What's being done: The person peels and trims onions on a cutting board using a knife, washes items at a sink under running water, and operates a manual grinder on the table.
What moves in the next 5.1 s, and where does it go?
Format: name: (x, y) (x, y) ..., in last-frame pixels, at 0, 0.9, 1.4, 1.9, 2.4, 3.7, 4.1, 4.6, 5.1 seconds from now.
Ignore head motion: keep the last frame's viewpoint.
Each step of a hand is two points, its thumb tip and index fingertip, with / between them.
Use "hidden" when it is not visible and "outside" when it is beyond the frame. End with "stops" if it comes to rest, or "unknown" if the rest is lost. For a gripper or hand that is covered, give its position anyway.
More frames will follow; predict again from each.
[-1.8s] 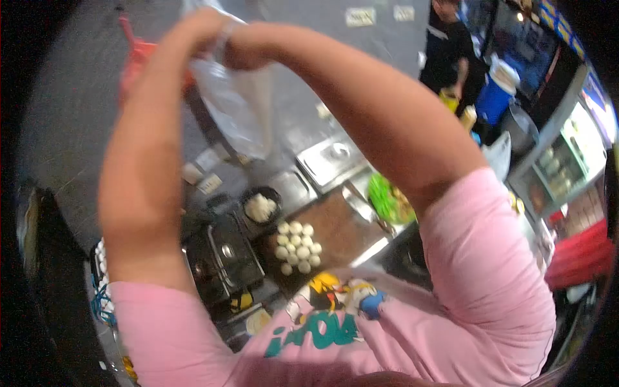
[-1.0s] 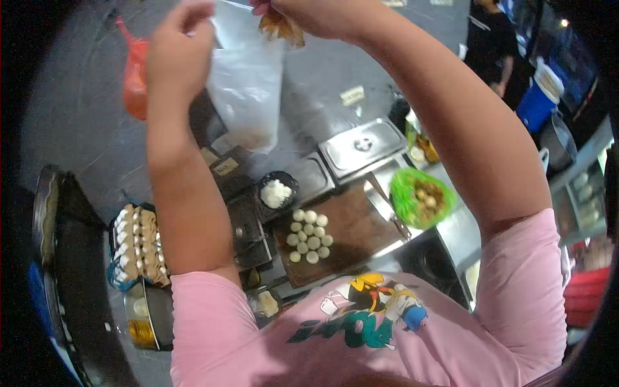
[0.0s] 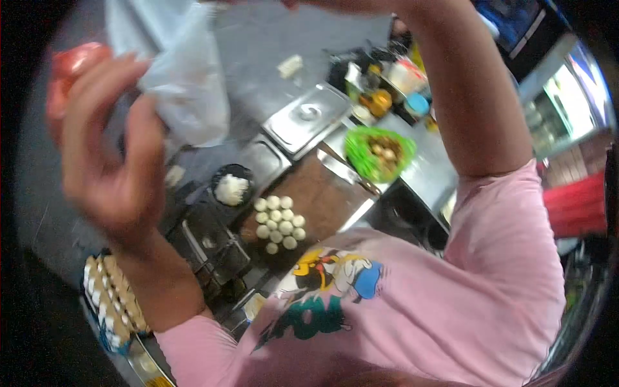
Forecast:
translucent white plastic bag: (202, 87) (218, 111) stops
small yellow onion: hidden hidden hidden hidden hidden hidden (326, 174) (336, 185) (346, 198)
small brown onion: hidden hidden hidden hidden hidden hidden hidden (386, 125) (350, 140)

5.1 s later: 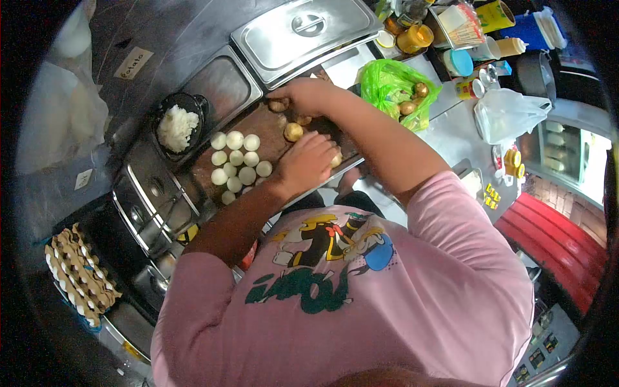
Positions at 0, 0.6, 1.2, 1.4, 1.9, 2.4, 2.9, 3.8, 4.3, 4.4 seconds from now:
kitchen knife: (343, 121) (335, 108) (348, 134) (347, 129) (339, 131) (335, 114) (339, 143) (337, 140) (335, 132) (333, 128)
small yellow onion: (335, 158) (331, 135) (337, 136) (337, 137) (336, 138) (337, 138) (327, 140) (333, 141) stops
small brown onion: (360, 75) (287, 89) stops
left hand: (329, 164)/(338, 145) (331, 143)/(335, 119) (342, 144)/(339, 126) (340, 146)/(339, 127) (339, 147)/(340, 130) (339, 147)/(341, 127) (328, 146)/(331, 125) (339, 152)/(330, 133) stops
right hand: (301, 114)/(275, 98) (362, 140)/(368, 127) (367, 163)/(375, 158) (360, 168)/(367, 164) (353, 173)/(361, 168) (347, 159)/(355, 153) (354, 181)/(360, 174) (352, 181)/(357, 173) (348, 176)/(354, 168) (347, 172)/(352, 164)

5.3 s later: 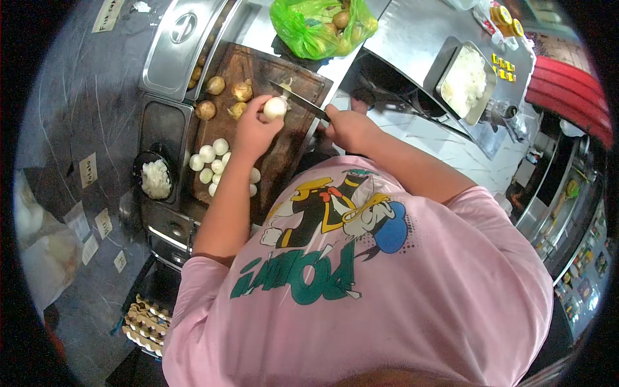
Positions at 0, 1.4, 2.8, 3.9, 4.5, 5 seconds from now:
kitchen knife: (302, 102) (290, 94) (295, 102) (291, 90) (279, 95) (284, 96)
small yellow onion: (275, 107) (277, 99) (268, 123) (264, 133) stops
small yellow onion: (242, 91) (242, 91) (242, 91) (266, 97) stops
left hand: (280, 116)/(272, 95) (288, 106)/(269, 92) (274, 131)/(262, 114) (273, 104)/(261, 87) stops
right hand: (331, 129)/(333, 116) (317, 125)/(321, 118) (323, 128)/(324, 114) (311, 110)/(318, 105) (307, 121)/(310, 116) (312, 129)/(313, 117)

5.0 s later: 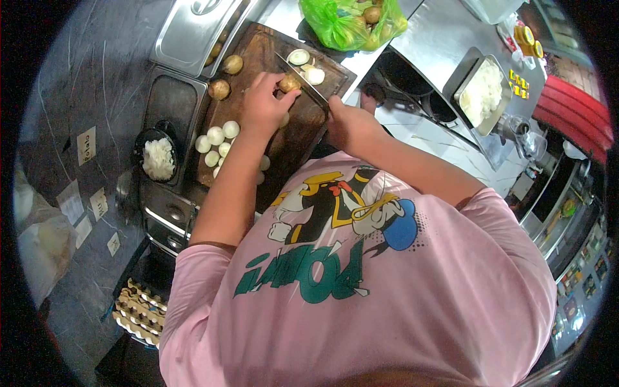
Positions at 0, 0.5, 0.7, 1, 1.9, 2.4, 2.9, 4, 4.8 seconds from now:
kitchen knife: (306, 84) (298, 82) (307, 87) (311, 86) (301, 85) (286, 73) (306, 89) (314, 85) (300, 86)
left hand: (299, 90)/(283, 75) (297, 91)/(282, 77) (292, 93)/(278, 76) (287, 98)/(280, 74) (289, 92)/(278, 74) (290, 91)/(279, 74) (290, 91)/(275, 73) (282, 100)/(277, 76) (296, 94)/(278, 78)
right hand: (330, 121)/(333, 109) (321, 113)/(322, 108) (333, 122)/(331, 111) (337, 115)/(338, 106) (334, 121)/(335, 117) (315, 110)/(314, 111) (336, 119)/(338, 109) (337, 111)/(342, 103) (330, 121)/(332, 108)

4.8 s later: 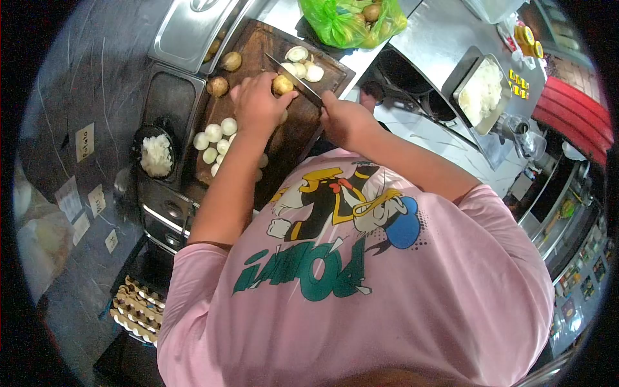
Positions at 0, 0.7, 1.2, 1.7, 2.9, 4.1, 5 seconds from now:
kitchen knife: (299, 83) (287, 76) (308, 90) (309, 83) (297, 92) (311, 104) (320, 77)
small yellow onion: (282, 85) (283, 85) (279, 92) (285, 85) (280, 89) (252, 94) (252, 94)
small brown onion: (217, 86) (217, 86) (217, 86) (217, 86) (217, 86) (219, 86) (295, 92)
left hand: (295, 91)/(276, 74) (296, 93)/(277, 78) (285, 97)/(274, 77) (290, 93)/(280, 75) (286, 97)/(275, 80) (230, 96)/(218, 74) (300, 97)/(286, 76)
right hand: (328, 119)/(330, 106) (311, 103)/(317, 96) (337, 117)/(337, 107) (335, 115)/(338, 106) (322, 122)/(321, 112) (333, 109)/(343, 116) (351, 95)/(356, 92)

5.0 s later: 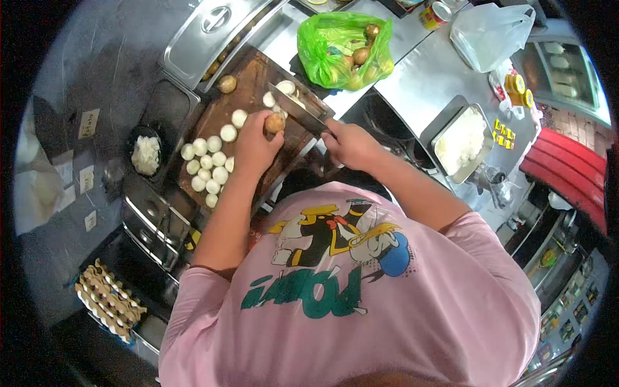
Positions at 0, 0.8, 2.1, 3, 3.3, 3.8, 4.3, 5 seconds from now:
kitchen knife: (300, 112) (283, 126) (295, 130) (279, 124) (277, 124) (280, 129) (289, 128) (290, 129)
small brown onion: (275, 123) (271, 130) (266, 133) (268, 128) (269, 129) (266, 128) (219, 121) hidden
left hand: (279, 128)/(270, 108) (279, 135)/(266, 121) (270, 140)/(259, 120) (274, 134)/(260, 121) (274, 135)/(260, 121) (274, 135)/(258, 121) (227, 125)/(212, 112) (243, 91)/(232, 75)
right hand: (324, 133)/(330, 131) (309, 151)/(314, 143) (322, 150)/(324, 142) (307, 151)/(311, 145) (306, 153)/(311, 145) (308, 153)/(309, 144) (315, 147)/(318, 142) (317, 151)/(321, 148)

